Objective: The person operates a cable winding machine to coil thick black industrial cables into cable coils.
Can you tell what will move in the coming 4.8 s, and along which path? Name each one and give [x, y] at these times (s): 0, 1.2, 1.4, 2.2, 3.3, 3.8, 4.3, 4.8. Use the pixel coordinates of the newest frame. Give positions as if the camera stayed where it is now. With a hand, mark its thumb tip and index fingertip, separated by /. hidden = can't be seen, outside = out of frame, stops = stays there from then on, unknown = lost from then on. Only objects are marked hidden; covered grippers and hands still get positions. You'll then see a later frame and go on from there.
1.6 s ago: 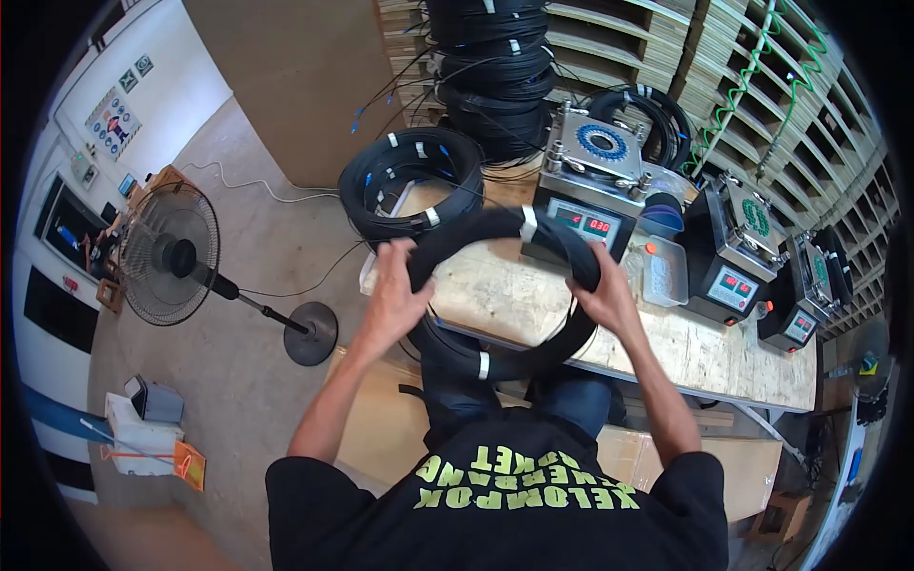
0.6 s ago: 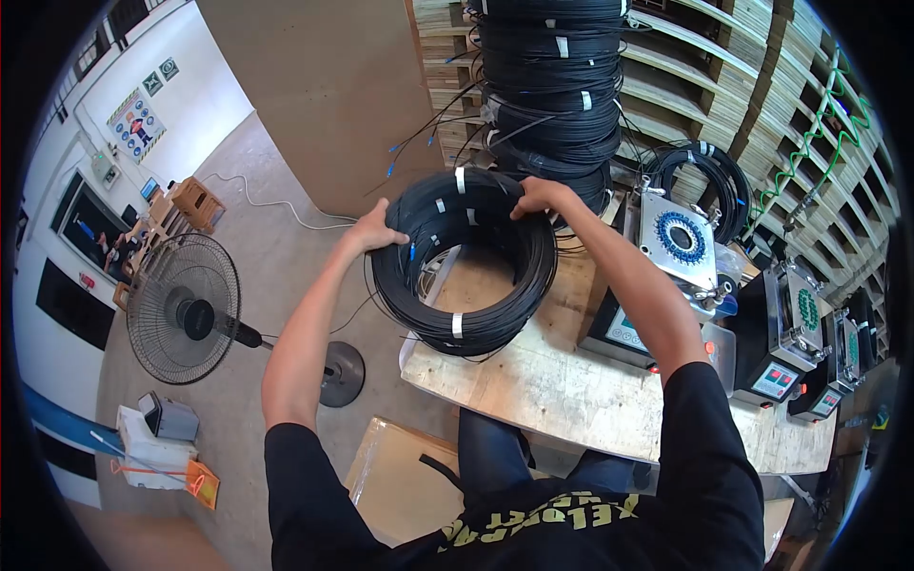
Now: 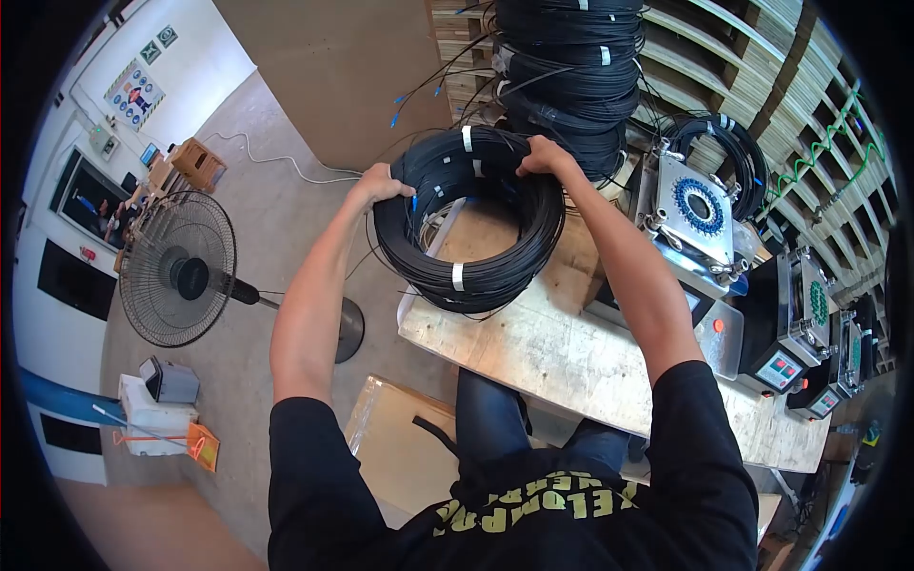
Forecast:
left hand: [412, 194]/[404, 182] [408, 187]/[392, 171] [407, 187]/[394, 174] [407, 185]/[389, 170] [649, 353]/[642, 341] [628, 406]/[629, 396] [742, 376]/[743, 375] [832, 383]/[832, 388]
right hand: [517, 174]/[529, 149] [516, 170]/[525, 145] [514, 173]/[526, 141] [518, 172]/[518, 147] [678, 348]/[675, 305] [714, 424]/[712, 404] [753, 480]/[755, 464] [799, 460]/[799, 441]

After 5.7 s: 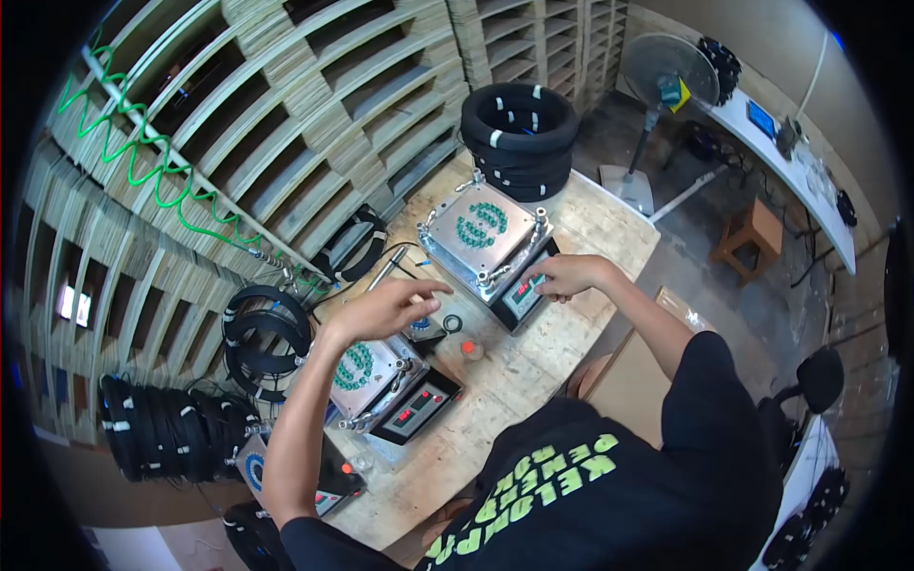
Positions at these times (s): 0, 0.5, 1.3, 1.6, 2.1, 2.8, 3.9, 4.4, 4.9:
black cable coil with white tape: [518, 116] [518, 116] [517, 116] [540, 94] [588, 99] [596, 303] [571, 304] [562, 299] [524, 263]
left hand: [439, 306]/[451, 292] [469, 192]/[477, 193] [500, 124]/[479, 129] [522, 126]/[497, 126] [542, 148]/[521, 149] [557, 340]/[510, 334] [538, 347]/[515, 355] [528, 344]/[512, 359] [473, 292]/[453, 305]
right hand: [539, 295]/[525, 287] [613, 216]/[599, 205] [558, 109]/[552, 97] [586, 81]/[583, 61] [643, 78]/[651, 50] [618, 259]/[613, 238] [605, 259]/[596, 240] [594, 251]/[598, 239] [549, 202]/[554, 196]

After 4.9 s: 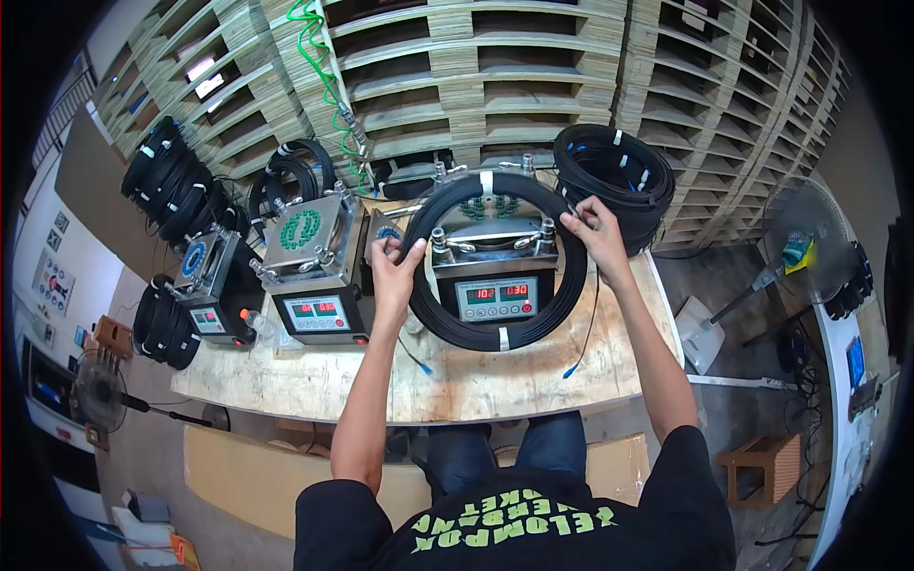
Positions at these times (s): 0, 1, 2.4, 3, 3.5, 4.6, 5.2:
black cable coil with white tape: [496, 261] [498, 271] [503, 301] [513, 285] [505, 275] [503, 265] [488, 266]
left hand: [421, 241]/[401, 242] [423, 361]/[421, 352] [510, 368]/[496, 322] [512, 318]/[516, 307] [503, 302]/[510, 296] [517, 269]/[513, 273] [399, 276]/[406, 281]
right hand: [564, 217]/[577, 219] [585, 363]/[574, 356] [521, 338]/[495, 330] [519, 327]/[498, 335] [513, 324]/[498, 338] [517, 301]/[504, 318] [528, 303]/[510, 307]

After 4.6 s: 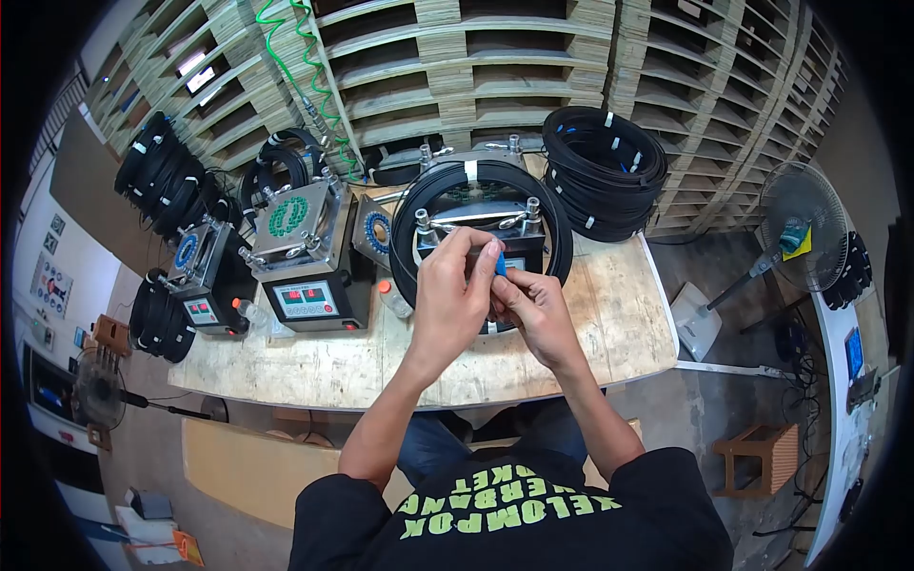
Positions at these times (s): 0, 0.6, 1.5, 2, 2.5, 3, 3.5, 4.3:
black cable coil with white tape: [481, 243] [467, 245] [451, 251] [471, 242] [481, 243] stops
left hand: [494, 246]/[492, 250] [381, 258]/[388, 262] [252, 300]/[249, 297] [486, 272]/[491, 267] [385, 208]/[409, 206] [434, 127]/[431, 128] [449, 139]/[445, 136] [442, 135]/[441, 135]
right hand: [496, 279]/[484, 298] [509, 281]/[491, 287] [508, 266]/[494, 259] [487, 293]/[482, 271] [542, 154]/[530, 152] [500, 141]/[495, 134] [492, 155]/[484, 148] [492, 156]/[480, 152]

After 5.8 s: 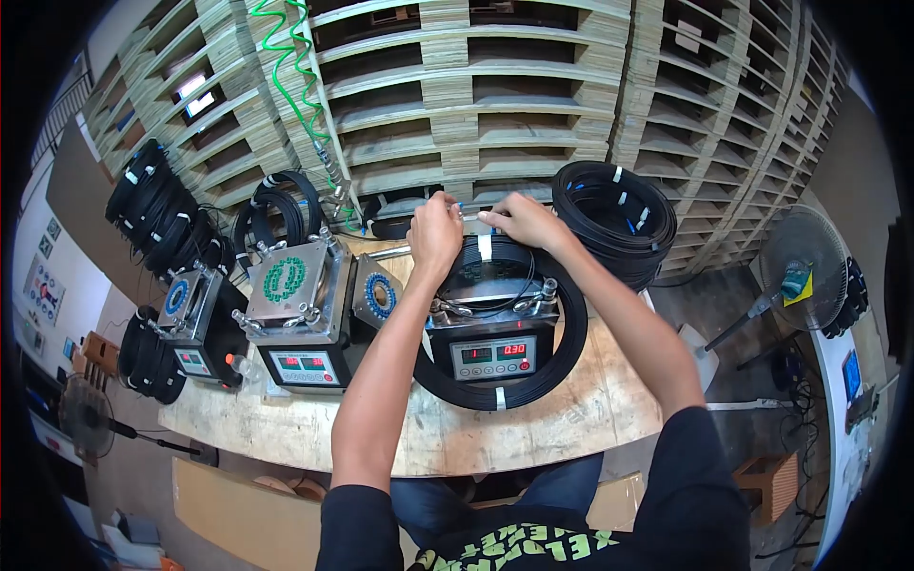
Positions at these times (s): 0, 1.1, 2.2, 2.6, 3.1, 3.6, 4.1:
left hand: [454, 205]/[451, 207] [465, 229]/[460, 227] [466, 233]/[469, 227] [475, 227]/[476, 222] [496, 231]/[508, 222] stops
right hand: [482, 222]/[490, 218] [507, 217]/[506, 216] [507, 217]/[507, 216] [506, 215]/[507, 216] [512, 201]/[517, 193] [531, 194]/[529, 197] [514, 193]/[526, 206]

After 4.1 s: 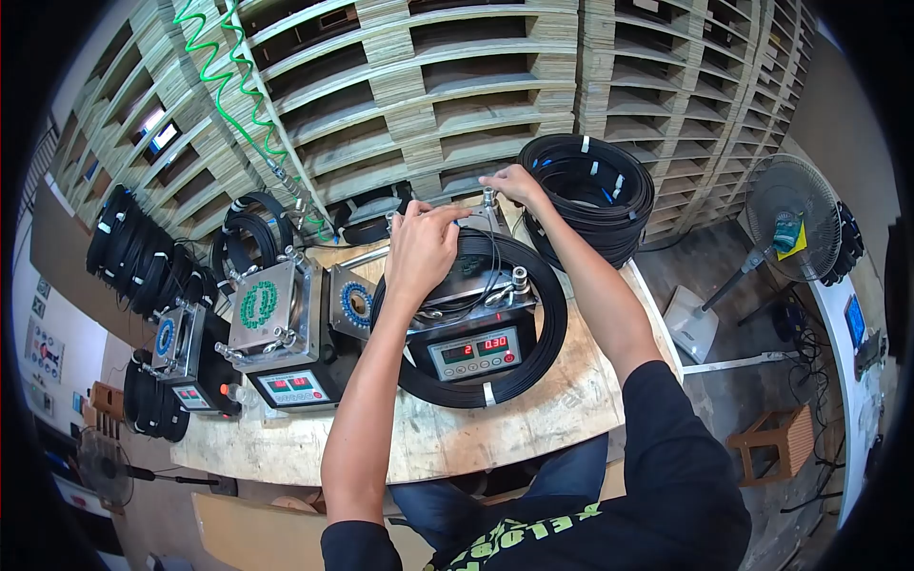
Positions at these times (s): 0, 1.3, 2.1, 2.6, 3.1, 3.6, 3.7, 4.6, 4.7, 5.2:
left hand: [452, 224]/[464, 214] [411, 192]/[414, 183] [381, 206]/[388, 217] [378, 211]/[379, 210] [394, 316]/[383, 308] [386, 329]/[374, 322] [383, 330]/[371, 324] [384, 329]/[373, 329] [386, 329]/[377, 333] [383, 328]/[372, 323]
right hand: [476, 180]/[491, 191] [490, 238]/[495, 193] [500, 229]/[491, 213] [504, 228]/[494, 217] [520, 240]/[510, 219] [523, 273]/[524, 246] [521, 273]/[523, 247] [539, 297]/[548, 278] [549, 288]/[554, 274] [545, 293]/[555, 276]

